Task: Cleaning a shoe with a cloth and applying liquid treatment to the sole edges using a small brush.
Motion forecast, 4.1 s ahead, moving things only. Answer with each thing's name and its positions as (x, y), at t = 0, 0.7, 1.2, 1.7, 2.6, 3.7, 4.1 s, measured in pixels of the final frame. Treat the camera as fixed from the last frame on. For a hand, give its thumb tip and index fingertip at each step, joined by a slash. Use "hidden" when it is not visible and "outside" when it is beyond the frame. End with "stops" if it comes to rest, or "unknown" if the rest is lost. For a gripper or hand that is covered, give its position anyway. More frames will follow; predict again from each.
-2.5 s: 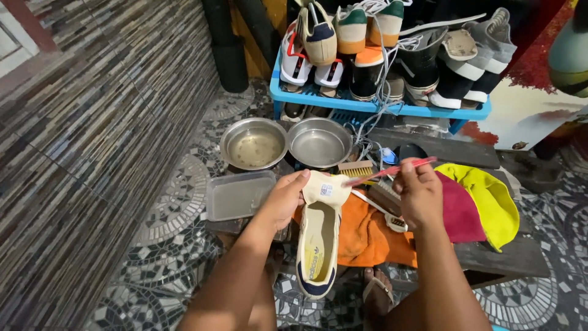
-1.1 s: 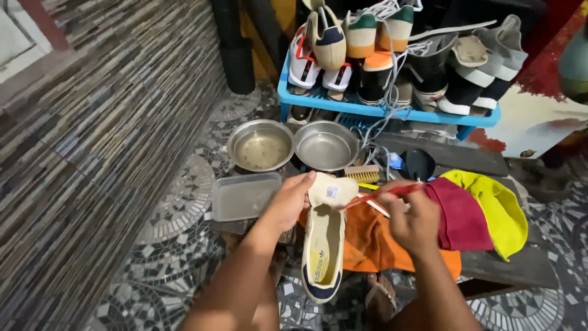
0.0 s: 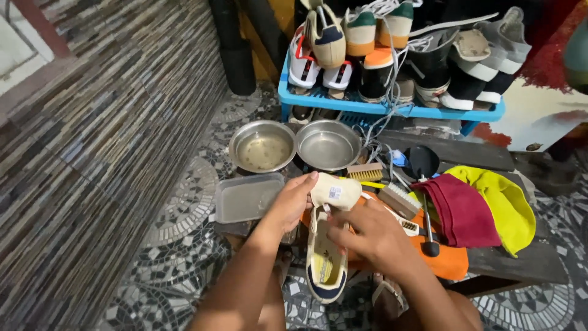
red toothbrush: (331, 217) (332, 234) (328, 205) (333, 194) (352, 228) (392, 193) (401, 182)
right hand: (335, 234)/(335, 233) (321, 228)/(330, 232) (328, 199)/(328, 204) (325, 200)/(329, 201) (350, 228)/(343, 219) (403, 192)/(403, 187) (416, 177)/(414, 173)

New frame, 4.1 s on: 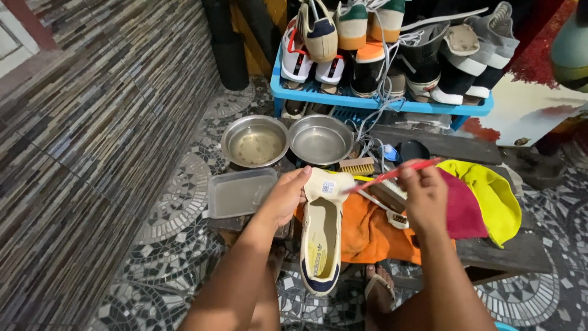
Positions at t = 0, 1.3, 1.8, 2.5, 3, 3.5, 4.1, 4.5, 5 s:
red toothbrush: (391, 175) (359, 172) (355, 167) (362, 165) (370, 165) (368, 162) (380, 175) (394, 170) (383, 174)
left hand: (312, 165)/(322, 168) (293, 159)/(330, 173) (288, 160)/(327, 174) (288, 158)/(331, 171) (291, 159)/(331, 171) (290, 159)/(329, 171) (317, 169)/(327, 170) (317, 168)/(326, 171) (312, 169)/(322, 172)
right hand: (406, 170)/(404, 165) (376, 164)/(374, 161) (367, 155)/(366, 152) (375, 154)/(375, 151) (387, 155)/(386, 152) (387, 154)/(385, 151) (400, 162)/(397, 162) (411, 164)/(407, 163) (394, 166)/(394, 165)

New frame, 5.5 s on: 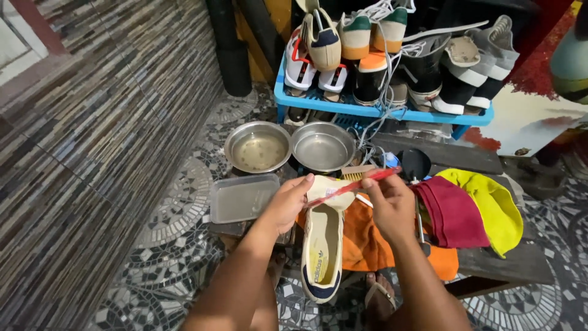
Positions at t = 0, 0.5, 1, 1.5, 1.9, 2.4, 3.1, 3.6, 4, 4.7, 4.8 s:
cream sneaker with navy stripes: (323, 241) (322, 240) (321, 240) (322, 239) (323, 240) (322, 241) (323, 240) (324, 235) (326, 236) (327, 222) (325, 242)
red toothbrush: (354, 187) (362, 179) (367, 172) (367, 177) (371, 177) (434, 175) (401, 207) (380, 227) stops
left hand: (315, 176)/(326, 182) (312, 174)/(321, 182) (310, 169)/(324, 184) (308, 168)/(321, 186) (310, 168)/(325, 184) (311, 174)/(332, 181) (311, 169)/(321, 186) (319, 165)/(330, 182) (322, 164)/(333, 177) (317, 165)/(324, 177) (315, 168)/(319, 178)
right hand: (365, 177)/(364, 174) (374, 168)/(374, 165) (380, 164)/(380, 161) (374, 171)/(374, 167) (386, 169)/(387, 166) (454, 170)/(454, 173) (379, 240)/(367, 229) (375, 266)/(361, 260) unknown

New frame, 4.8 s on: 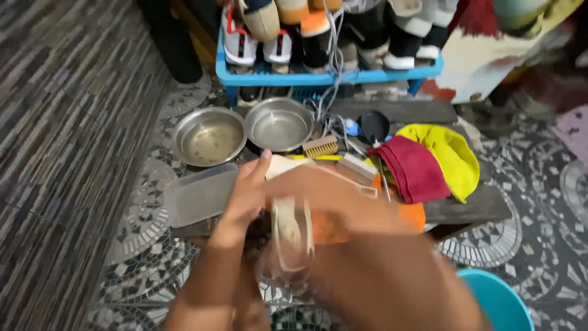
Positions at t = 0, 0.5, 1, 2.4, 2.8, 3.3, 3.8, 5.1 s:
cream sneaker with navy stripes: (292, 223) (289, 221) (287, 222) (289, 227) (288, 226) (286, 227) (286, 228) (286, 248)
maroon cloth: (413, 170) (413, 170) (390, 172) (246, 172) (255, 172) (249, 170) (246, 180) (244, 217)
left hand: (266, 150)/(276, 159) (269, 157)/(291, 161) (263, 159)/(283, 162) (287, 171)/(279, 163) (276, 169)/(272, 165) (288, 180)/(276, 160) (288, 188)/(273, 169) (277, 171)/(279, 185)
right hand: (315, 181)/(309, 160) (416, 172)/(446, 175) (415, 169)/(429, 164) (285, 179)/(302, 162) (295, 170)/(298, 159) (290, 194)/(303, 159) (294, 194)/(299, 165) (306, 188)/(310, 185)

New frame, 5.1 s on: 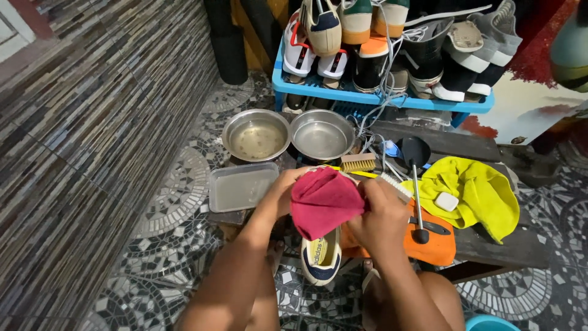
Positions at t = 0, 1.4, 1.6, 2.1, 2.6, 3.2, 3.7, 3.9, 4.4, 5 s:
cream sneaker with navy stripes: (321, 250) (322, 259) (322, 256) (322, 247) (320, 242) (319, 240) (320, 242) (319, 241) (320, 249) (323, 227)
maroon cloth: (325, 202) (325, 213) (328, 212) (326, 207) (324, 200) (324, 201) (327, 204) (325, 202) (332, 199) (433, 197)
left hand: (325, 176)/(323, 190) (339, 228)/(338, 177) (345, 236)/(335, 170) (336, 220)/(334, 178) (329, 195)/(328, 185) (328, 190)/(327, 182) (334, 204)/(337, 175) (333, 202)/(335, 176) (312, 165)/(329, 179) (332, 187)/(333, 178)
right hand: (349, 197)/(354, 195) (339, 182)/(342, 170) (335, 185)/(340, 170) (334, 194)/(358, 167) (336, 199)/(337, 185) (334, 196)/(337, 183) (340, 201)/(341, 166) (336, 200)/(341, 167) (334, 192)/(348, 179) (440, 207)/(458, 205)

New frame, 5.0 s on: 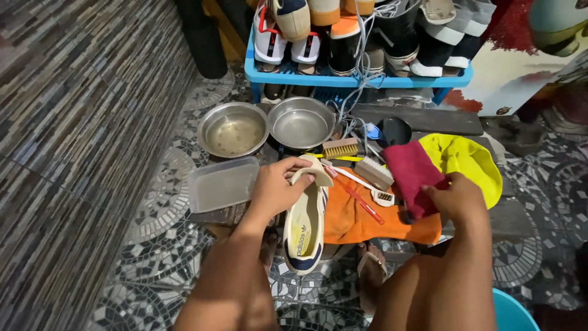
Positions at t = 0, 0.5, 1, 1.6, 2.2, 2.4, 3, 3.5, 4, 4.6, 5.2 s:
cream sneaker with navy stripes: (305, 219) (305, 218) (345, 200) (320, 192) (301, 184) (302, 189) (299, 187) (289, 184) (250, 162) (245, 155) (255, 158)
red toothbrush: (358, 200) (358, 200) (358, 200) (358, 200) (358, 200) (358, 200) (358, 200) (358, 200) (339, 175) (331, 157) (292, 126)
left hand: (312, 177)/(312, 168) (317, 188)/(306, 159) (299, 165)/(289, 147) (313, 148)/(351, 167) (291, 160)/(321, 169) (295, 150)/(330, 154) (270, 147)/(299, 144) (260, 141)/(292, 141) (213, 146)/(261, 128) (207, 143)/(260, 133) (213, 148)/(258, 135)
right hand: (424, 187)/(442, 183) (319, 207)/(336, 196) (357, 191)/(350, 179) (340, 185)/(339, 182) (347, 182)/(336, 168) (349, 180)/(337, 168) (328, 198)/(329, 188) (335, 176)/(333, 175) (355, 195)/(357, 189) (352, 175)/(351, 167) (322, 139)/(318, 133)

